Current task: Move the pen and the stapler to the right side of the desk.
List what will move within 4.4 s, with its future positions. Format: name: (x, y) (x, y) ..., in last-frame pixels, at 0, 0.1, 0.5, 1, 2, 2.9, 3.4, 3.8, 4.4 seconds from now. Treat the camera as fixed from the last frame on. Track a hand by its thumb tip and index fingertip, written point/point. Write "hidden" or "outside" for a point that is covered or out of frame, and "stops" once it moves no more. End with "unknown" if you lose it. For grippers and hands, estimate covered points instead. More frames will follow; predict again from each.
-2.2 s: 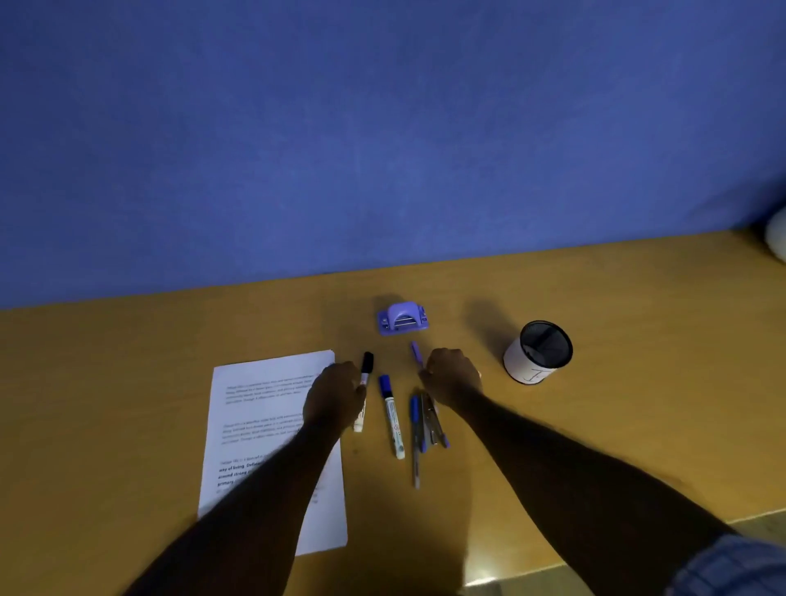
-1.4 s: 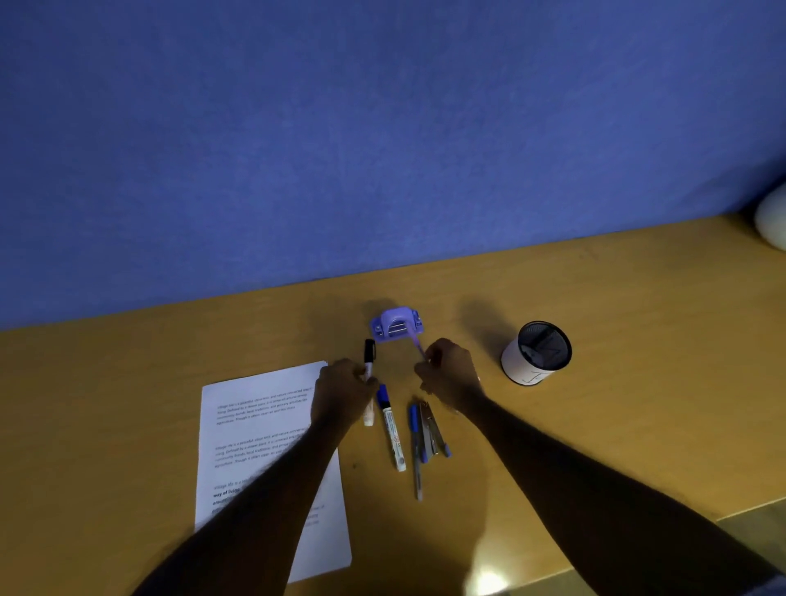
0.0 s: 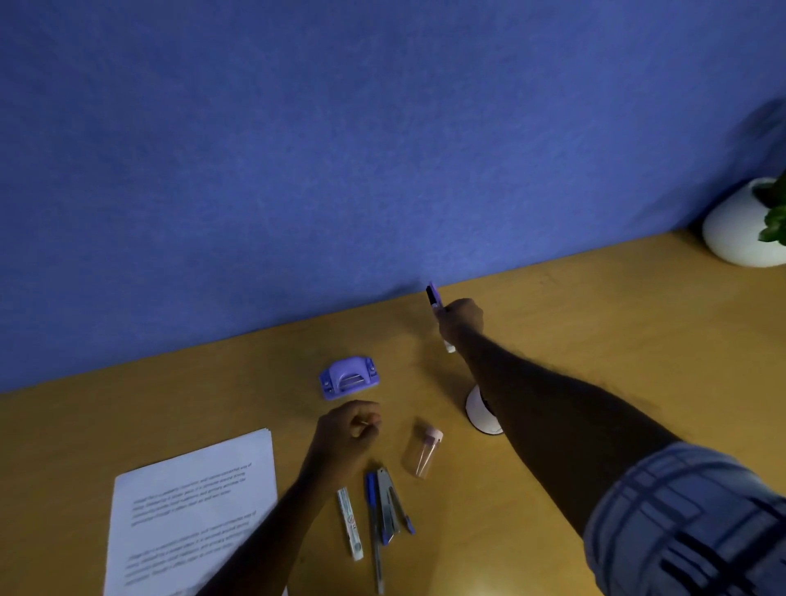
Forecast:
purple pen: (440, 306) (441, 307) (444, 313) (445, 316) stops
blue-capped marker: (349, 521) (349, 521) (349, 521) (349, 521) (339, 514) (391, 438) (455, 316) (468, 320) (460, 320)
blue ballpoint pen: (375, 531) (375, 531) (375, 531) (375, 531) (370, 530) (396, 427) (459, 313) (463, 315) (467, 317)
left hand: (378, 424)/(382, 407) (373, 423)/(377, 406) (366, 425)/(369, 409) (338, 436)/(335, 430) (343, 479)/(326, 458) (384, 413)/(381, 402) (407, 368)/(402, 355) (414, 416)/(414, 398) (398, 412)/(399, 397)
right hand: (435, 305)/(446, 320) (436, 307)/(450, 319) (440, 316)/(454, 327) (443, 309)/(452, 320) (375, 520)/(383, 512) (399, 423)/(389, 414) (449, 314)/(451, 314) (465, 313)/(475, 315) (459, 313)/(473, 313)

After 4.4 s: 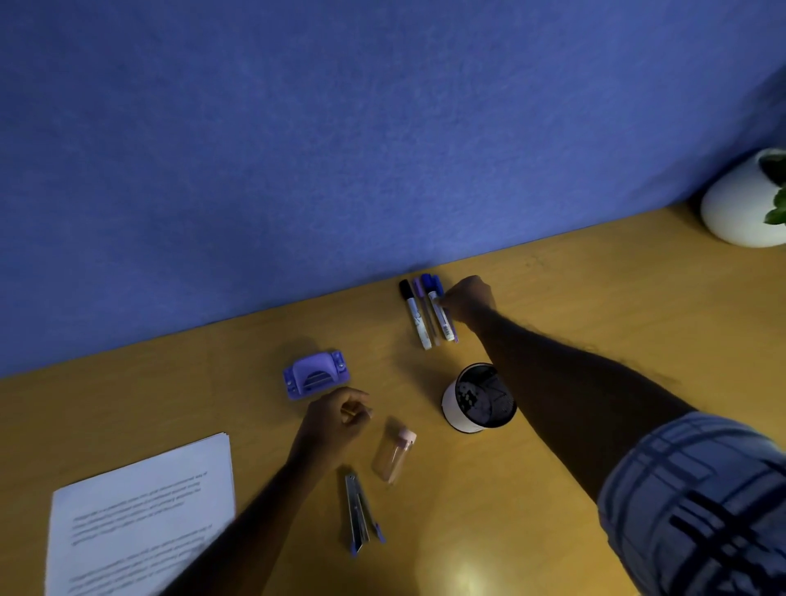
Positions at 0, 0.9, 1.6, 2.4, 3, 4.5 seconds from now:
blue metal stapler: (359, 512) (358, 528) (363, 458) (428, 331) (466, 322) (470, 312)
small clear container with pink cap: (399, 456) (392, 463) (391, 438) (428, 297) (467, 289) (489, 289)
left hand: (368, 413)/(369, 396) (380, 483)/(339, 468) (367, 430)/(354, 417) (420, 339)/(435, 331) (410, 371)/(415, 355) (373, 464)/(356, 415)
right hand: (437, 301)/(452, 300) (382, 432)/(400, 412) (386, 417)/(377, 421) (416, 301)/(417, 289) (469, 290)/(463, 290) (470, 284)/(485, 272)

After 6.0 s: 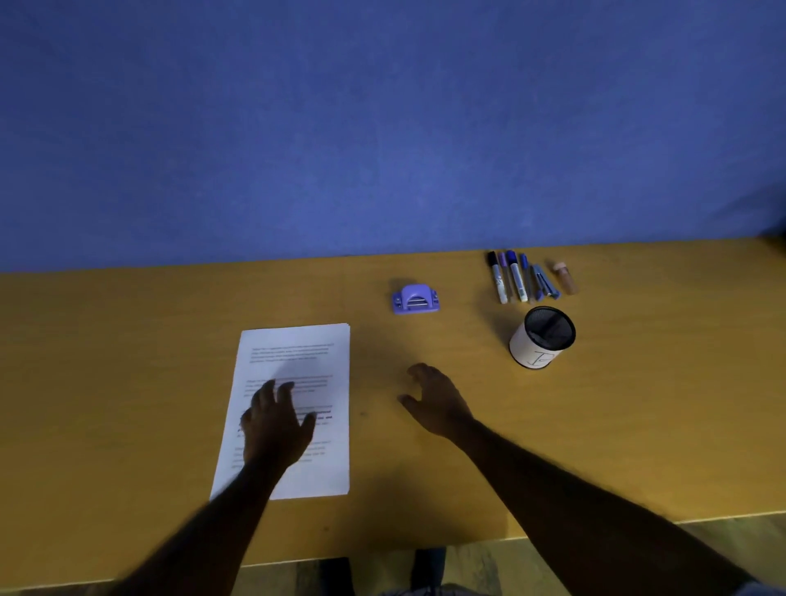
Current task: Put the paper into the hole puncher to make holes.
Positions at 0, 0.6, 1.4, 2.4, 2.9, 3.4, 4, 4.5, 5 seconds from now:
stack of printed paper: (292, 406) (299, 409) (302, 407) (364, 372) (388, 391) (408, 374) (412, 372) (412, 369) (409, 364)
left hand: (315, 415)/(289, 386) (266, 408)/(220, 397) (272, 418)/(230, 397) (312, 415)/(295, 396) (322, 401)/(329, 381) (346, 371)/(353, 356) (354, 360)/(352, 347) (353, 356)/(346, 344) (350, 354)/(346, 345)
right hand: (399, 397)/(409, 370) (330, 395)/(359, 379) (324, 397)/(321, 391) (383, 395)/(388, 379) (474, 367)/(468, 370) (483, 364)/(478, 362) (486, 357)/(484, 353) (487, 349)/(488, 343) (485, 343)/(486, 335)

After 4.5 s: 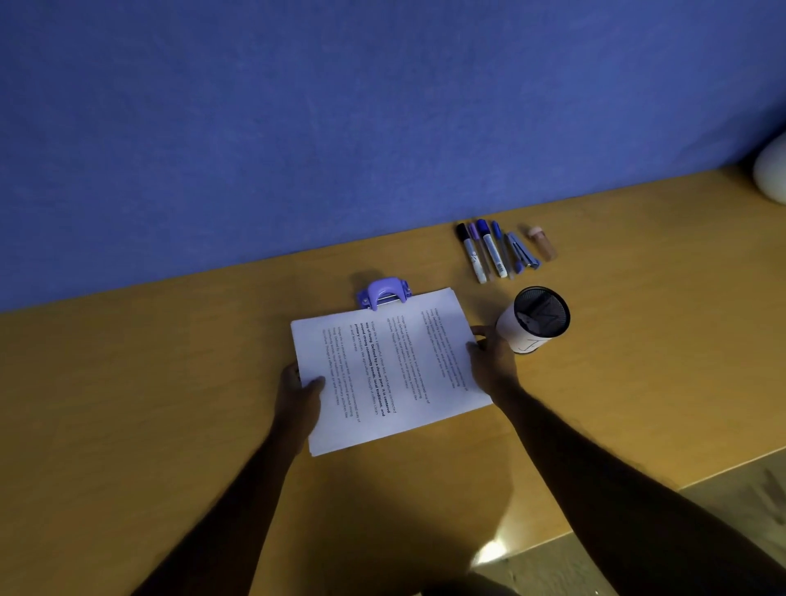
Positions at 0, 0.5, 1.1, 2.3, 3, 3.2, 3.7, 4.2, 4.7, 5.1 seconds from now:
left hand: (323, 380)/(313, 365) (319, 378)/(312, 365) (324, 362)/(312, 354) (323, 361)/(310, 354) (322, 360)/(310, 353) (323, 360)/(311, 354) (326, 358)/(314, 352) (324, 362)/(313, 357) (323, 361)/(311, 353) (325, 375)/(314, 364)
right hand: (473, 342)/(472, 333) (470, 335)/(469, 325) (468, 329)/(467, 317) (400, 289)/(402, 272) (381, 284)/(390, 282) (379, 286)/(397, 282) (378, 292)/(402, 262) (377, 289)/(398, 256) (402, 272)/(417, 260) (422, 348)/(432, 309)

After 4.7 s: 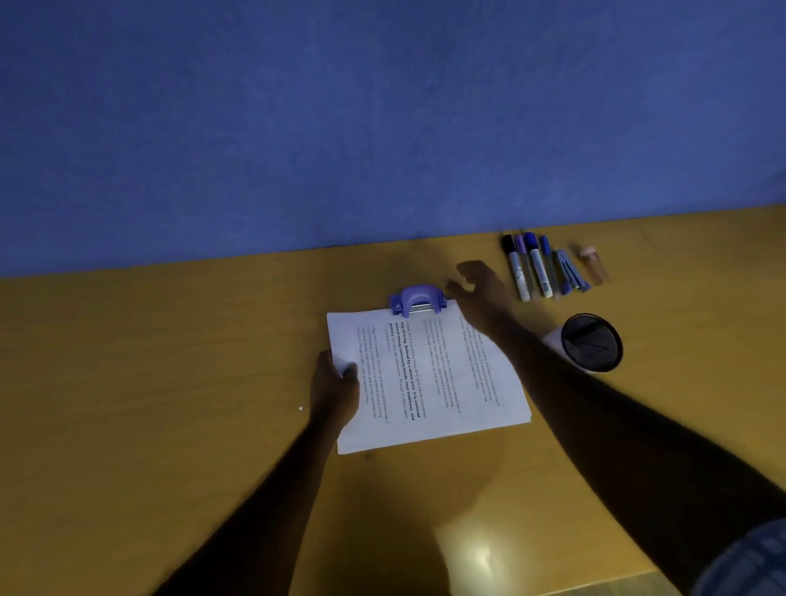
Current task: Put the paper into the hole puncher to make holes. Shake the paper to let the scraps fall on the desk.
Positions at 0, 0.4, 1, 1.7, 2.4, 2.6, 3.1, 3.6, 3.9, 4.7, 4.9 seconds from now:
stack of printed paper: (425, 372) (426, 386) (419, 409) (441, 413) (396, 391) (400, 398) (413, 404) (416, 413) (409, 410) (407, 431) (397, 431)
left hand: (351, 364)/(339, 354) (352, 380)/(341, 366) (346, 411)/(336, 399) (345, 437)/(338, 408) (343, 396)/(332, 365) (348, 400)/(328, 366) (365, 424)/(352, 394) (368, 431)/(347, 393) (364, 424)/(354, 398) (321, 424)/(326, 418) (296, 437)/(298, 422)
right hand: (444, 281)/(460, 269) (456, 363)/(469, 324) (454, 469)/(442, 500) (475, 469)/(483, 437) (440, 393)/(451, 360) (450, 395)/(470, 338) (461, 412)/(474, 371) (461, 424)/(478, 388) (467, 426)/(478, 391) (443, 394)/(433, 378) (511, 385)/(538, 344)

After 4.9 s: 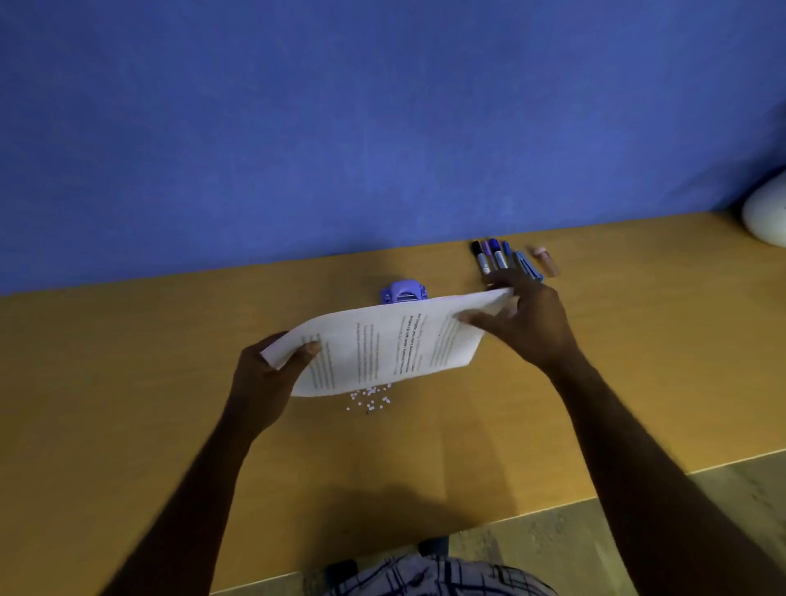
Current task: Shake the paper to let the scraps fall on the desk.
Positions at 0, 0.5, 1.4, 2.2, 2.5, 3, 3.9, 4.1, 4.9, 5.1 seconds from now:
stack of printed paper: (387, 344) (402, 337) (409, 343) (421, 311) (401, 324) (332, 379) (222, 423) stops
left hand: (317, 348)/(319, 332) (332, 363)/(329, 348) (324, 352)/(308, 329) (379, 361)/(387, 357) (356, 368)/(360, 357) (272, 402)/(272, 381) (164, 452)/(156, 423) (171, 453)/(173, 425) (233, 440)/(215, 422) (302, 432)/(290, 407)
right hand: (464, 311)/(482, 285) (461, 347)/(462, 326) (472, 334)/(473, 316) (476, 355)/(476, 334) (474, 366)/(469, 354) (400, 392)/(393, 383) (281, 437)/(287, 429) (283, 440)/(296, 424) (307, 438)/(315, 419) (343, 430)/(348, 410)

